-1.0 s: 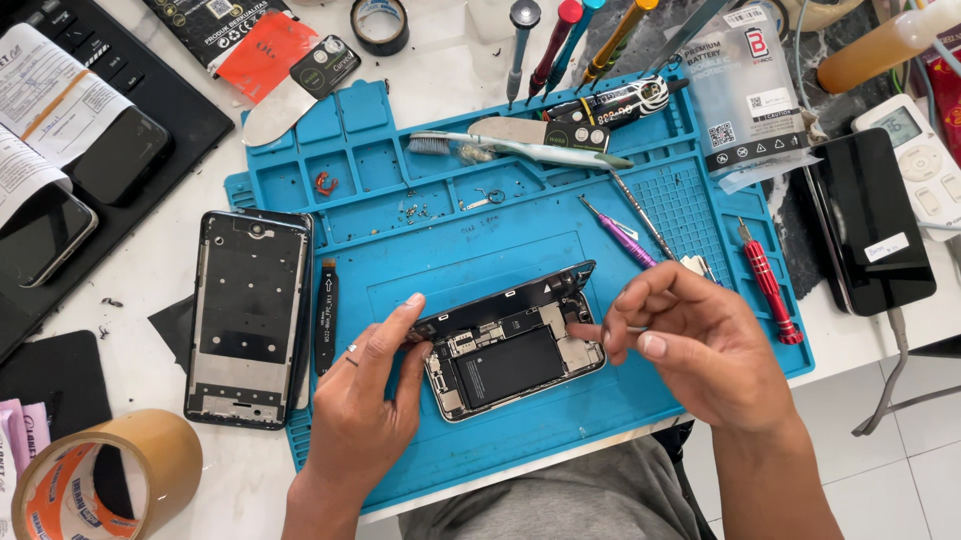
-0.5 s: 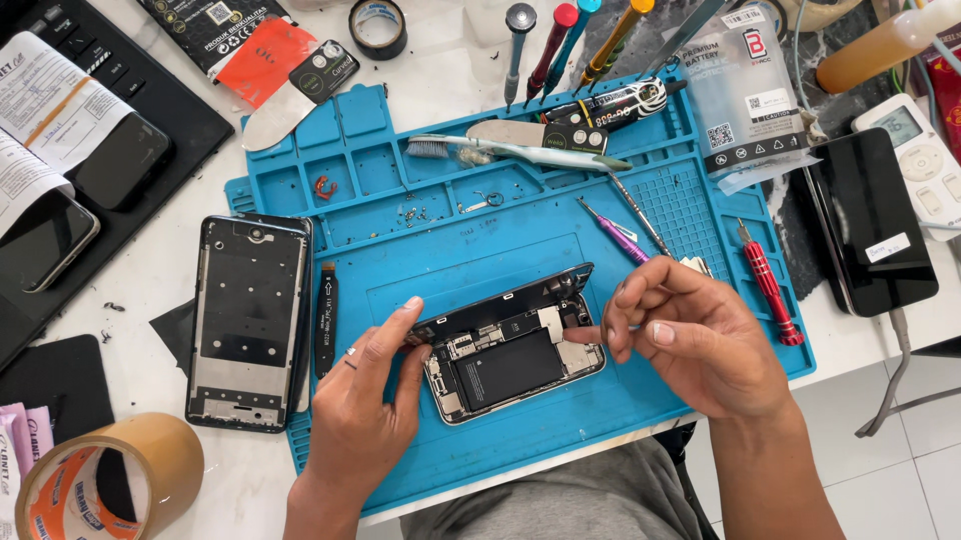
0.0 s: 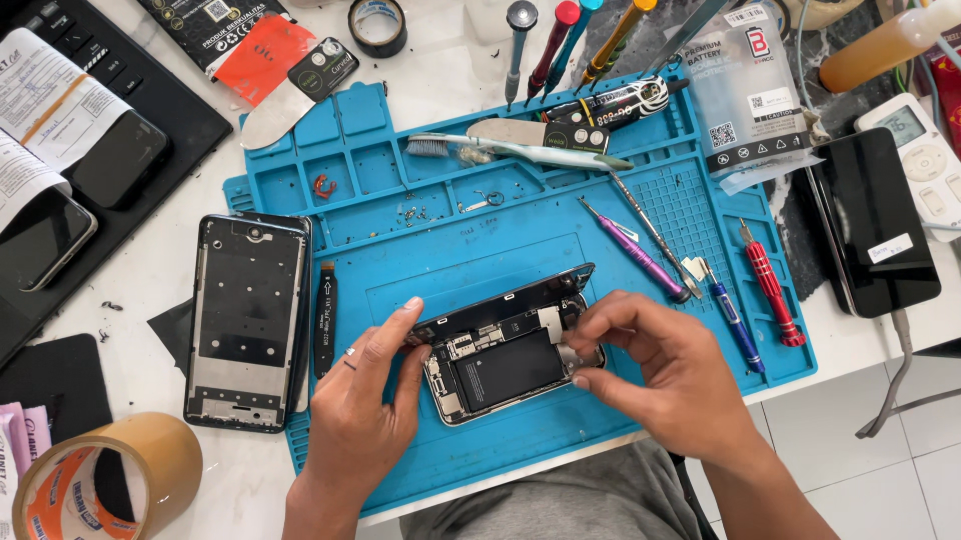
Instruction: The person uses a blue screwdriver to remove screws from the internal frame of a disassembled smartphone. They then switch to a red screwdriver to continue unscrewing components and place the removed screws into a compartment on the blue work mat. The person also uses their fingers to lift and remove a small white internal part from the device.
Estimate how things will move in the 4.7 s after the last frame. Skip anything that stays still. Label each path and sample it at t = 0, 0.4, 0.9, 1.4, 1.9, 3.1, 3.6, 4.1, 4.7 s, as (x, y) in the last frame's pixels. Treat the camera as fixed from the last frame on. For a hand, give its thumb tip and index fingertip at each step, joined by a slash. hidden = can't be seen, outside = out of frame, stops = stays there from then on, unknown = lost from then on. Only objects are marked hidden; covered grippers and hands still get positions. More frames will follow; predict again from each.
small silver metal plate: (550, 320) (550, 320) (550, 320) (553, 322) (551, 323) (696, 271) stops
right hand: (576, 377)/(588, 346) (562, 354)/(572, 336) (568, 334)/(570, 327) (550, 336)/(562, 337) (558, 341)/(572, 319) (721, 261)/(720, 255) (766, 281)/(776, 269) (729, 262)/(742, 261) (654, 119)/(652, 110)

